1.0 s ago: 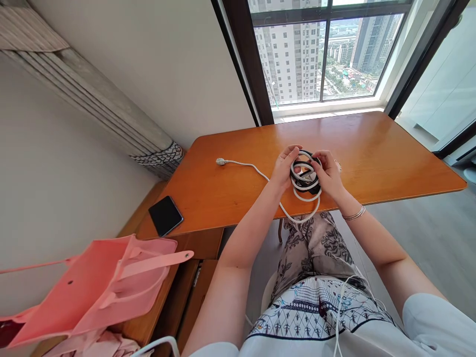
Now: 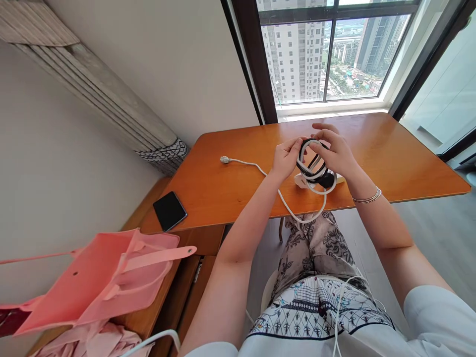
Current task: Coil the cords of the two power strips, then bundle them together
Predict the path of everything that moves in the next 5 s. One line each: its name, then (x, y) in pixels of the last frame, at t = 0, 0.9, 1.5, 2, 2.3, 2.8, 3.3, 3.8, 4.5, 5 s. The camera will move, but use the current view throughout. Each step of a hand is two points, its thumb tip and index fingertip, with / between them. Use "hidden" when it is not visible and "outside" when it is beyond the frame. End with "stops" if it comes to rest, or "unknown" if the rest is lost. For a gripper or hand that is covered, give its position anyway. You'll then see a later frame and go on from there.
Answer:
white power strip with white cord: (304, 179) (315, 156) (298, 183) (309, 168) (305, 157) (310, 150) (313, 165) (301, 163) (271, 170) (238, 163)
yellow power strip with black cord: (327, 179) (329, 161) (320, 168) (328, 172) (320, 169) (320, 167) (325, 176) (310, 184) (275, 189) (247, 181)
left hand: (307, 135)/(309, 144) (279, 182)/(283, 178) (305, 110)/(311, 104) (274, 116)/(281, 120) (314, 162)/(299, 135) (332, 173)/(300, 146) (313, 181)/(301, 146) (305, 184)/(306, 161) (277, 177)/(274, 176) unknown
right hand: (309, 145)/(312, 145) (365, 95)/(363, 100) (333, 108)/(328, 108) (330, 100)/(330, 103) (344, 90)/(339, 94) (358, 98)/(352, 100) (348, 112)/(344, 114) (338, 112)/(331, 114) (302, 150)/(306, 147) (303, 162)/(301, 161)

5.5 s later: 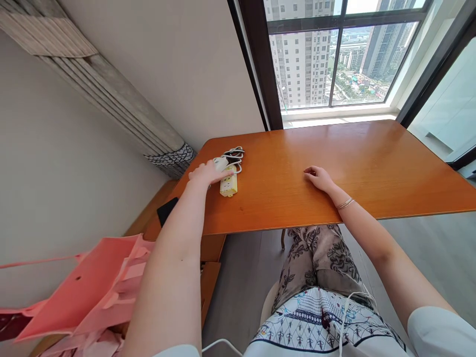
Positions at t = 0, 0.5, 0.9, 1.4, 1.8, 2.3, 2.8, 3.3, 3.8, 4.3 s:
yellow power strip with black cord: (229, 181) (224, 173) (219, 180) stops
left hand: (236, 174)/(215, 164) (232, 187)/(216, 161) (285, 176)/(278, 157) (297, 183)/(300, 179) (297, 182)/(299, 180) (296, 184)/(301, 178) stops
right hand: (305, 175)/(303, 174) (303, 178)/(302, 178) (304, 178)/(301, 176) (301, 182)/(302, 184) (302, 184)/(300, 183) stops

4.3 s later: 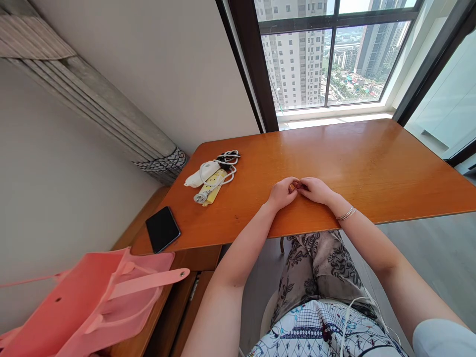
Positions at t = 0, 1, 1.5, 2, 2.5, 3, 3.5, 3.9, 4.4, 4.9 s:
white power strip with white cord: (202, 175) (206, 169) (208, 170) (230, 165) (303, 164) (293, 167) (291, 168) (291, 167) (282, 165) (274, 163)
yellow power strip with black cord: (211, 187) (215, 186) (214, 187) (233, 180) (305, 171) (295, 174) (293, 175) (291, 175) (277, 173) (267, 173)
left hand: (295, 190)/(299, 185) (220, 175)/(198, 163) (223, 180)/(198, 170) (240, 176)/(221, 158) (301, 173)/(298, 151) (293, 174)/(290, 161) (292, 174)/(288, 161) (290, 174)/(287, 161) (291, 169)/(291, 159) (300, 171)/(295, 159)
right hand: (299, 190)/(298, 190) (298, 190)/(296, 189) (298, 189)/(296, 189) (298, 182)/(297, 180) (353, 150)/(334, 150) (336, 150)/(329, 155) (331, 157)/(334, 152) (337, 153)/(334, 156) (328, 157)/(328, 158) (313, 171)/(317, 158)

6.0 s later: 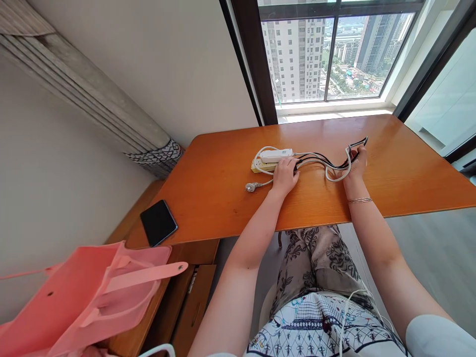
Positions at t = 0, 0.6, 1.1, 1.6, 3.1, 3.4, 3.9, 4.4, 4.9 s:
right hand: (359, 146)/(355, 150) (369, 144)/(377, 136) (353, 161)/(360, 156) (382, 142)/(372, 145) (374, 150)/(373, 145) (365, 151)/(373, 142) (336, 157)/(328, 161) (337, 170)/(344, 168) (346, 137)/(344, 138)

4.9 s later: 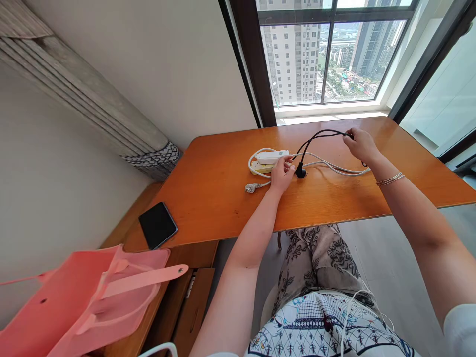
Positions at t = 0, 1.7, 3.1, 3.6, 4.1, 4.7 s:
yellow power strip with black cord: (266, 168) (305, 162) (253, 168) (289, 185) (296, 194) (296, 191)
left hand: (291, 167)/(293, 158) (298, 160)/(305, 153) (233, 118)/(239, 132) (287, 143)/(284, 154) (303, 142)/(299, 153) (282, 132)/(286, 122)
right hand: (345, 138)/(343, 139) outside (421, 89)/(415, 90) (331, 170)/(331, 137) (318, 151)/(314, 140) (315, 182)/(307, 164)

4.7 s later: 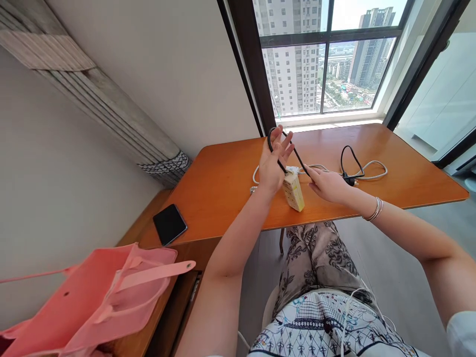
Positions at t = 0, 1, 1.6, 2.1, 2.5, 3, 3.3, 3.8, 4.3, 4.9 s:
left hand: (279, 138)/(282, 130) (319, 159)/(318, 160) (309, 140)/(300, 164) (305, 138)/(292, 162) (298, 133)/(292, 159) (287, 131)/(288, 157) (289, 131)/(291, 158) (286, 131)/(290, 157) (289, 133)/(293, 158) (292, 140)/(306, 153)
right hand: (311, 183)/(303, 167) (299, 167)/(299, 148) (316, 148)/(312, 146) (318, 138)/(316, 139) (329, 138)/(318, 141) (316, 159)/(309, 155) (323, 154)/(314, 149) (312, 177)/(308, 162) (328, 154)/(321, 152) (326, 163)/(318, 153)

